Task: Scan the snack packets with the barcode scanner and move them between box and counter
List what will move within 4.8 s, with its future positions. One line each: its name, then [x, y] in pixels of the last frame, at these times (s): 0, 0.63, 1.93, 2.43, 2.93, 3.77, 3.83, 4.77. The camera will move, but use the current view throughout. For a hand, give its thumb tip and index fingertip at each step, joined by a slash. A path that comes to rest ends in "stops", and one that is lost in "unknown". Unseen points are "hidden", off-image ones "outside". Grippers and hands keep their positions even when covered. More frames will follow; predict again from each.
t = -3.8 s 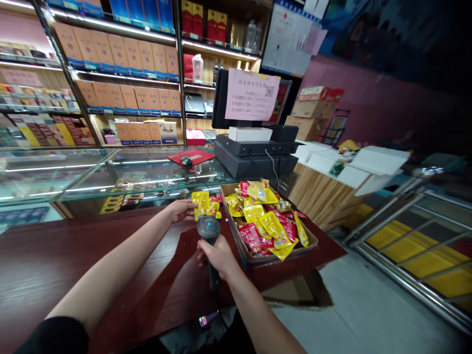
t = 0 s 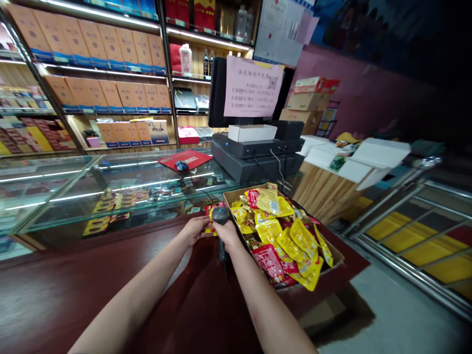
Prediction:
handheld barcode scanner: [221, 221] [226, 260] [225, 293] [307, 283] [355, 267] [323, 268] [296, 264] [222, 253]
yellow snack packet with red logo: [210, 225] [201, 247] [205, 254] [255, 247] [291, 240] [299, 247] stops
small red snack packet: [208, 210] [208, 210] [208, 210] [208, 210] [208, 210] [208, 210] [208, 210] [202, 254]
left hand: [211, 219]/[214, 217] [202, 243]/[202, 241] [210, 263]/[209, 256] [274, 262]/[265, 249] [305, 246]/[297, 233] [250, 235]/[246, 225] [238, 232]/[235, 224] [205, 257]/[211, 247]
right hand: [213, 224]/[212, 219] [215, 266]/[211, 259] [213, 302]/[214, 311] [291, 291]/[281, 264] [335, 268]/[327, 249] [306, 273]/[298, 258] [283, 272]/[276, 260] [217, 263]/[210, 252]

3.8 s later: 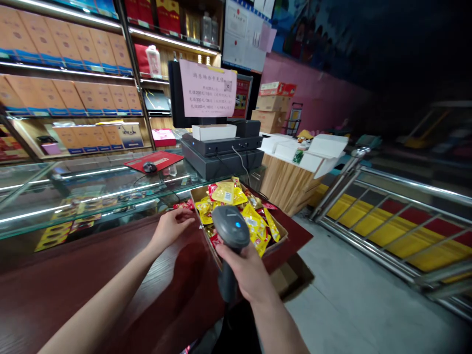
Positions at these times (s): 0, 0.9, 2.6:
handheld barcode scanner: [230, 236] [180, 241] [181, 279]
small red snack packet: [185, 206] [167, 246] [168, 232]
left hand: [195, 221]/[194, 215] [167, 248]/[175, 239] [165, 230]/[167, 232]
right hand: [217, 244]/[216, 237] [174, 251]/[169, 242] [169, 293]/[169, 285]

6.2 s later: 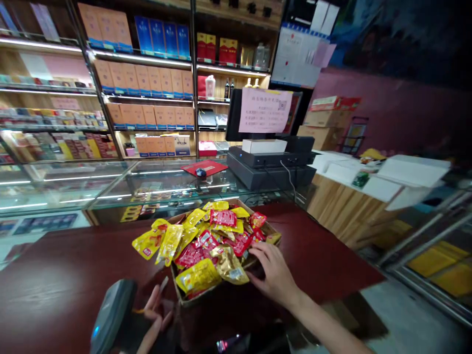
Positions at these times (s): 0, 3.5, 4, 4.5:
handheld barcode scanner: [114, 317] hidden hidden [153, 303]
shallow cardboard box: [221, 254] hidden [317, 224] [324, 244]

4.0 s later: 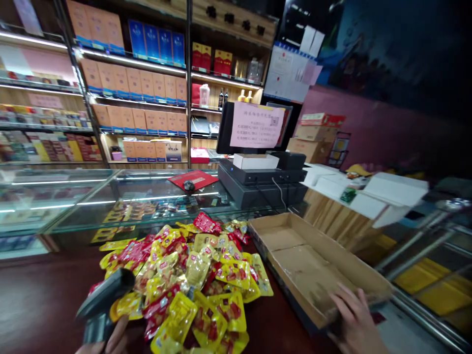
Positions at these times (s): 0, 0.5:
shallow cardboard box: [313, 265] [323, 296]
right hand: [338, 324]/[331, 298] outside

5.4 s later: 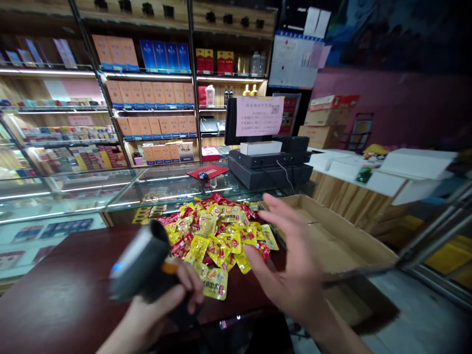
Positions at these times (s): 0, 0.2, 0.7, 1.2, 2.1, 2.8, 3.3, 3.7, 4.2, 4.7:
handheld barcode scanner: [144, 265] [205, 301] [208, 308] [218, 282] [238, 273] [250, 274] [264, 273] [275, 272] [261, 267] [238, 262]
pale gold snack packet: [213, 282] [213, 282] [213, 282] [213, 282] [217, 278] [218, 247] [238, 227] [248, 221] [241, 212] [227, 218]
left hand: [176, 294]/[182, 290] [234, 323]/[237, 325] [234, 333]/[239, 330] [235, 313]/[235, 303] [215, 301]/[222, 276] [219, 246]/[219, 253] [239, 232]/[238, 235] [247, 224]/[245, 228] [239, 215]/[237, 218] [226, 218]/[225, 220]
right hand: [252, 237]/[254, 213] [214, 219]/[211, 206] [218, 246]/[211, 235] [221, 311]/[221, 283] [236, 289]/[233, 271] [244, 285]/[246, 276] unknown

